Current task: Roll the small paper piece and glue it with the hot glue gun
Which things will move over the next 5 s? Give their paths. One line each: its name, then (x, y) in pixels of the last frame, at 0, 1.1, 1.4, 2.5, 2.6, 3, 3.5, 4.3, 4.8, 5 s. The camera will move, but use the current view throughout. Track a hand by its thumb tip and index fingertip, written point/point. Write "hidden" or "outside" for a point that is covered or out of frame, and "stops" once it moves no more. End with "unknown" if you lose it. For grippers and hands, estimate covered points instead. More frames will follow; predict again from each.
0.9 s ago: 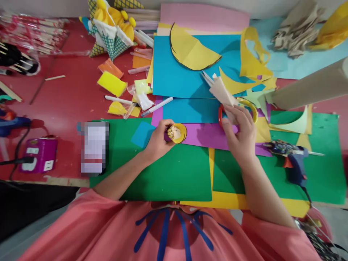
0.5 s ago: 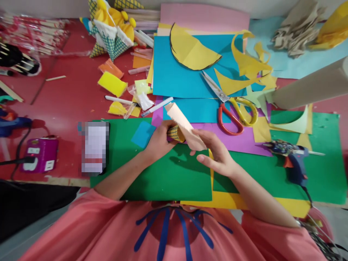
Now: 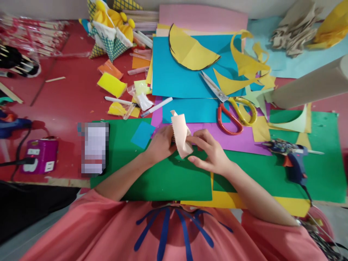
right hand: (188, 159)/(184, 140) (194, 144)/(190, 148) (191, 144)/(189, 145) (190, 143)/(190, 139) (192, 143)/(191, 139) (189, 142)/(191, 141) (191, 141)/(190, 145) (193, 142)/(192, 142) (190, 141)/(189, 143) (190, 144)/(190, 143)

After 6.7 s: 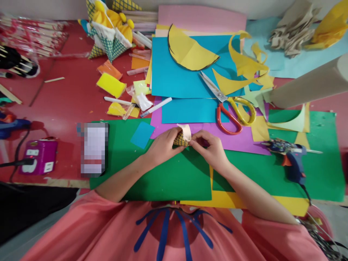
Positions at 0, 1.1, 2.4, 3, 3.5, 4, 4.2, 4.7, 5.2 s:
small beige tissue paper piece: (186, 133) (189, 140) (190, 139) (187, 143) (185, 136) (182, 134) (182, 135) (180, 136) (179, 138)
right hand: (189, 141)/(190, 142) (183, 149)/(187, 147) (189, 143)/(190, 135) (191, 144)/(188, 144) (191, 148)/(184, 142) (186, 154)/(177, 143) (185, 155)/(177, 144) (190, 153)/(183, 138) (188, 156)/(180, 142)

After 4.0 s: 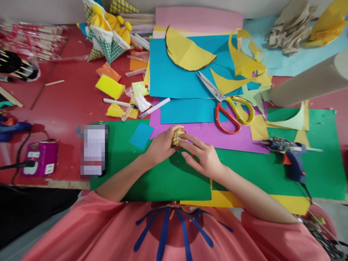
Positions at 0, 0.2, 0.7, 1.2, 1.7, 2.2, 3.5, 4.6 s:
yellow crosshatched paper cone: (177, 137) (179, 139) (177, 136) (174, 140) (175, 142) (175, 144) (175, 142) (179, 137)
right hand: (185, 154)/(176, 143) (184, 155)/(175, 145) (189, 153)/(181, 138) (186, 156)/(178, 142) (179, 159)/(174, 145) (180, 159)/(173, 145) (185, 157)/(175, 144) (184, 154)/(176, 139)

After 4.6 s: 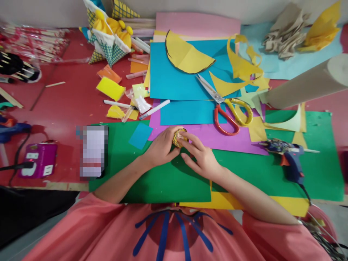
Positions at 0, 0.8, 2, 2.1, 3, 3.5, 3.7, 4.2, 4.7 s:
yellow crosshatched paper cone: (178, 138) (173, 144) (176, 139) stops
small beige tissue paper piece: (181, 136) (175, 141) (176, 139) (176, 138) (175, 138) (175, 139) (175, 139) (176, 139) hidden
left hand: (180, 145)/(183, 129) (177, 145)/(176, 140) (179, 145)/(178, 132) (178, 145)/(177, 131) (176, 145)/(173, 131) (177, 145)/(173, 131) (176, 145)/(173, 132) (176, 145)/(175, 131) (177, 145)/(178, 131)
right hand: (183, 155)/(176, 140) (181, 162)/(170, 146) (181, 157)/(172, 142) (181, 157)/(172, 141) (182, 157)/(173, 143) (184, 157)/(175, 143) (184, 156)/(174, 143) (184, 156)/(175, 143) (183, 156)/(174, 140)

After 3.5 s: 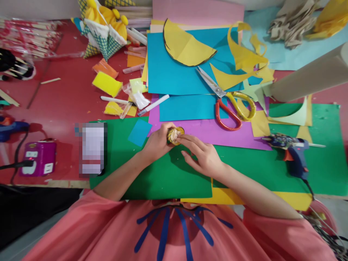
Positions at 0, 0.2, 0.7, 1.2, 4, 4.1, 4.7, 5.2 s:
blue hot glue gun: (290, 147) (290, 147) (290, 147) (290, 147) (318, 149) (313, 149) (221, 123) (215, 131)
left hand: (177, 141)/(172, 127) (177, 142)/(173, 128) (176, 141)/(175, 128) (177, 141)/(178, 127) (183, 145)/(173, 134) (184, 145)/(174, 134) (181, 145)/(174, 134) (182, 150)/(178, 136)
right hand: (184, 153)/(175, 140) (184, 153)/(174, 140) (184, 152)/(174, 139) (183, 152)/(174, 137) (295, 162)/(301, 160) (291, 160)/(293, 160) (218, 134)/(218, 135) (205, 142)/(205, 139)

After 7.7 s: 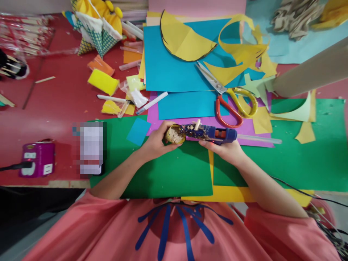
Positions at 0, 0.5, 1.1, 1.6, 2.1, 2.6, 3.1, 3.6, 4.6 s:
yellow crosshatched paper cone: (174, 135) (174, 132) (174, 131) (174, 133) (172, 132) (173, 134) (172, 131) (171, 132) (169, 128)
small beige tissue paper piece: (175, 135) (174, 132) (175, 130) (176, 134) (174, 132) (174, 134) (173, 131) (172, 132) (170, 128)
blue hot glue gun: (210, 134) (210, 134) (214, 136) (209, 135) (217, 132) (209, 138) (213, 132) (214, 132) (220, 130)
left hand: (181, 145)/(177, 127) (180, 143)/(175, 123) (180, 141)/(174, 123) (181, 144)/(176, 125) (180, 140)/(175, 122) (180, 141)/(179, 125) (179, 140)/(176, 122) (180, 141)/(173, 123) (176, 137)/(171, 120)

